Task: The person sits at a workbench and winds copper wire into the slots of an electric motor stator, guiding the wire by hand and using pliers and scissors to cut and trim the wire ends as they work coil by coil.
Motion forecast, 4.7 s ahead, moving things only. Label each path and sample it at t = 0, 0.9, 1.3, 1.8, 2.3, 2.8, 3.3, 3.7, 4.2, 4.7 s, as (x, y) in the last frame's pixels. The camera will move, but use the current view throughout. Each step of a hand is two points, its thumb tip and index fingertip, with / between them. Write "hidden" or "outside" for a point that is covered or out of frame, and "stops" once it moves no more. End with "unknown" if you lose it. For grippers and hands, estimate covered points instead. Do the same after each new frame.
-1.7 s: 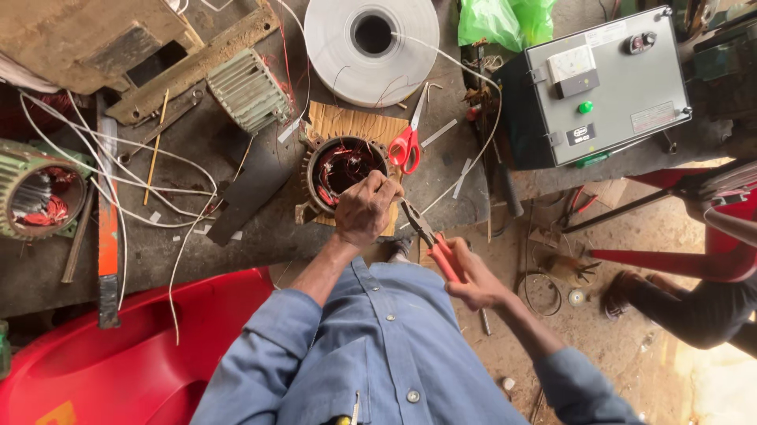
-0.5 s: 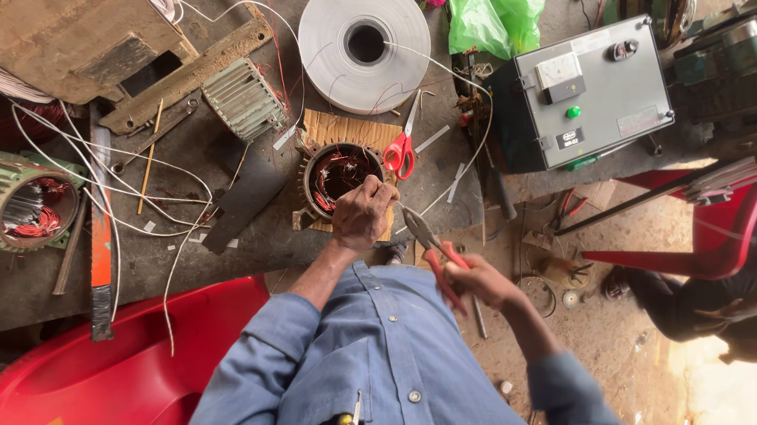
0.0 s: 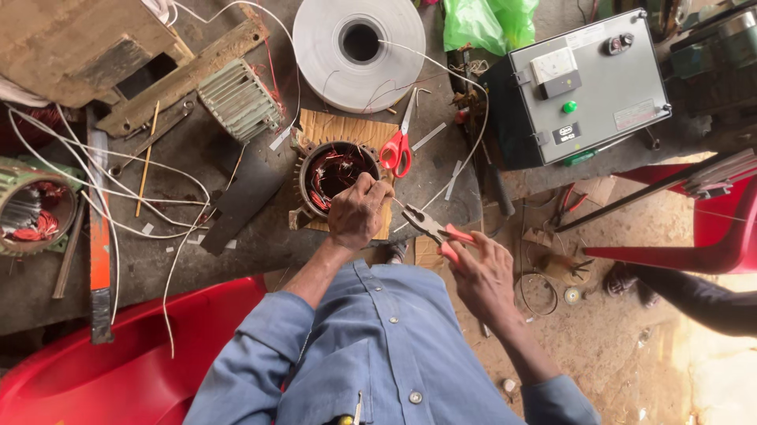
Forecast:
red-handled pliers: (435, 231) (438, 228) (435, 243) (410, 219) (407, 219) (405, 218) (407, 217) (430, 231) (432, 228) (453, 220)
left hand: (391, 196)/(388, 193) (393, 194)/(389, 191) (391, 193)/(388, 191) (390, 188)/(391, 178) (388, 189)/(389, 178) (389, 191)/(390, 181) (390, 192)/(391, 183) stops
right hand: (451, 267)/(450, 243) (451, 260)/(453, 239) (449, 259)/(440, 269) (415, 248)/(400, 233) (398, 243)/(392, 233) (385, 245)/(393, 243) (400, 239)/(393, 247) (430, 261)/(436, 237) (437, 254)/(447, 245) (448, 232)/(431, 232)

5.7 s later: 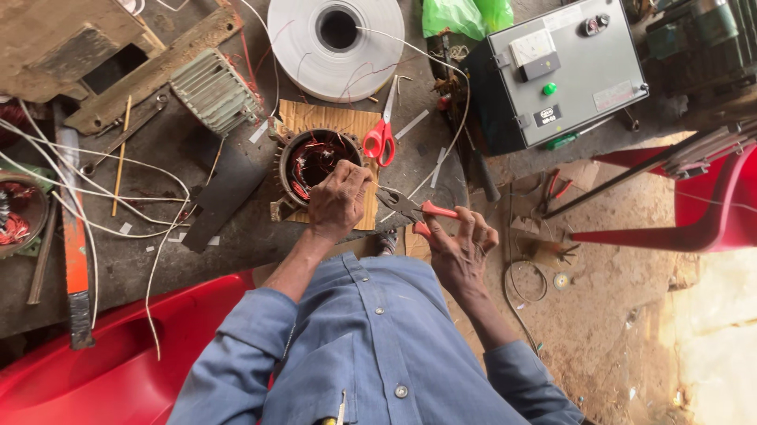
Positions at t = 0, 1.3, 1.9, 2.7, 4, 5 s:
right hand: (426, 237)/(425, 216) (428, 242)/(428, 221) (433, 252)/(431, 225) (431, 253)/(427, 232) (433, 243)/(434, 221) (427, 243)/(429, 227)

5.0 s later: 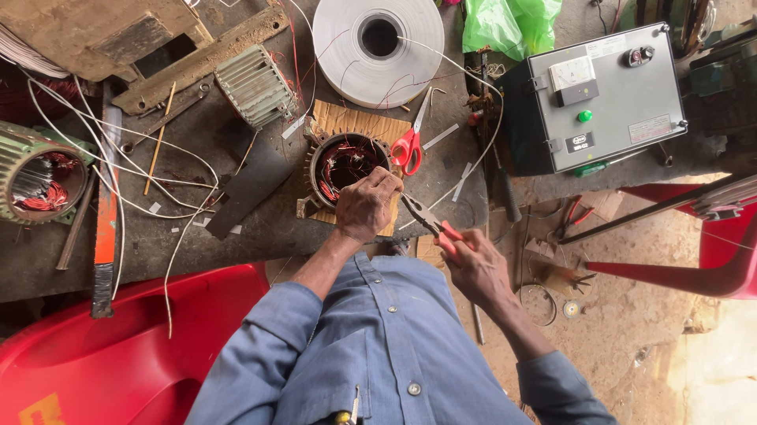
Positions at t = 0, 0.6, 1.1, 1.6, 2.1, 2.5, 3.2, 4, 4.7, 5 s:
red-handled pliers: (435, 229) (459, 225) (440, 117) stops
red-handled scissors: (410, 137) (410, 137) (416, 136) (434, 167) (468, 265) (454, 256) (442, 189) (418, 172) stops
long white insulation sleeving: (502, 116) (502, 116) (502, 116) (502, 116) (502, 116) (498, 122) (494, 97) stops
short white sleeve piece: hidden hidden hidden hidden hidden hidden (401, 235) (397, 194) (407, 180) (409, 178)
left hand: (391, 189)/(397, 187) (390, 208)/(399, 196) (418, 308)/(410, 311) (416, 329)/(404, 332) (409, 266)/(404, 257) (409, 229)/(403, 225) (400, 237)/(395, 235) (381, 201)/(386, 186) (393, 178)/(392, 176) (392, 180)/(389, 174)
right hand: (444, 257)/(447, 241) (460, 240)/(461, 249) (402, 155)/(413, 138) (417, 172)/(427, 168) (459, 290)/(457, 267) (439, 271)/(433, 261) (428, 209)/(430, 191) (414, 200)/(409, 196) (417, 188)/(414, 177) (423, 187)/(422, 175)

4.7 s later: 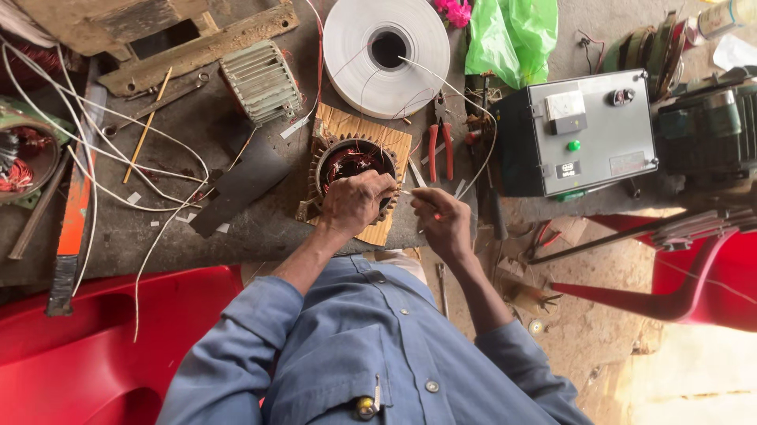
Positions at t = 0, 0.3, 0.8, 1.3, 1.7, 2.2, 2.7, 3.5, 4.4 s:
short white sleeve piece: (407, 192) (408, 191) (408, 190) (400, 195) (396, 195) (396, 201) (398, 201) (399, 202) (379, 203)
left hand: (394, 190)/(392, 187) (394, 191)/(390, 185) (394, 190)/(393, 186) (393, 195)/(391, 188) (389, 193)/(387, 191) (384, 199)/(387, 196) (386, 205)/(383, 198) (384, 201)/(384, 197) (372, 183)/(376, 194)
right hand: (416, 201)/(414, 190) (422, 201)/(421, 188) (418, 197)/(419, 188) (405, 200)/(402, 188) (404, 198)/(401, 191) (400, 201)/(408, 196) (404, 205)/(414, 200) (414, 198)/(408, 201) (384, 216)/(383, 207)

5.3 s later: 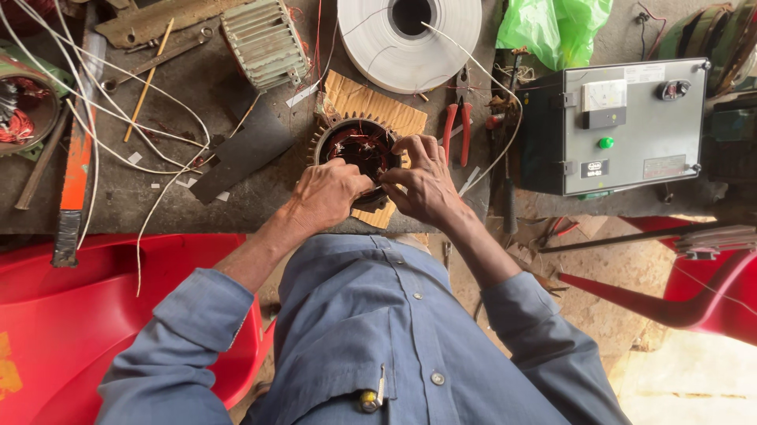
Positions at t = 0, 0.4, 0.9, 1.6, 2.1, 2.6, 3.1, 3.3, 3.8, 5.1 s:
red-handled scissors: (440, 194) (440, 194) (440, 194) (440, 194) (440, 194) (440, 194) (440, 194) (446, 191) (436, 187) (467, 264)
thin copper lead wire: hidden hidden hidden hidden (294, 146) (321, 158) (294, 192) (282, 189) (244, 175) hidden
left hand: (354, 190)/(369, 188) (353, 191)/(372, 193) (355, 194)/(363, 199) (336, 214)/(338, 204) (298, 204)/(297, 181) (324, 178)/(335, 174) (265, 183)/(267, 186) (230, 178)/(235, 183) (134, 170)/(143, 170) (359, 265)/(364, 257)
right hand: (385, 190)/(381, 179) (377, 179)/(383, 173) (380, 182)/(391, 178) (442, 205)/(447, 195) (419, 253)/(424, 246) (431, 260)/(435, 254) (428, 239)/(433, 231) (431, 222)/(440, 203) (441, 196)/(458, 170) (457, 254)/(460, 240)

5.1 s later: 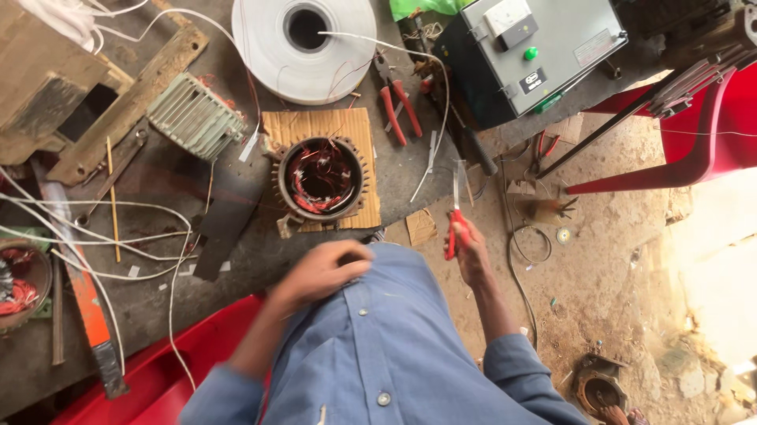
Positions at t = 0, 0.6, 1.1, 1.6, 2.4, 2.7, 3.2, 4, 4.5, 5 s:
red-handled scissors: (455, 218) (511, 274) (448, 211) (416, 158) (398, 180) stops
long white insulation sleeving: (446, 71) (443, 66) (437, 102) (402, 101) stops
short white sleeve piece: hidden hidden hidden (358, 277) (244, 263) (247, 257) (250, 203) (252, 184) (209, 149) (203, 151)
thin copper lead wire: hidden hidden (153, 175) (213, 175) (294, 177) (297, 165) (297, 142) (271, 144) (250, 162) (266, 165)
left hand: (366, 268)/(368, 258) (443, 132)/(435, 130) (409, 189)/(408, 189) (360, 220)/(365, 217) (220, 235)/(225, 222) (223, 228)/(224, 212) (238, 173)/(235, 159) (249, 164)/(249, 145) (193, 145)/(198, 147) (245, 177)/(240, 170)
right hand: (449, 215)/(447, 202) (498, 288)/(499, 264) (435, 228)/(426, 203) (407, 177)/(410, 160) (290, 192)/(294, 185) (300, 172)/(297, 163) (288, 184)/(282, 168) (270, 175)/(261, 169) (263, 169)/(252, 176) (270, 178)/(264, 188)

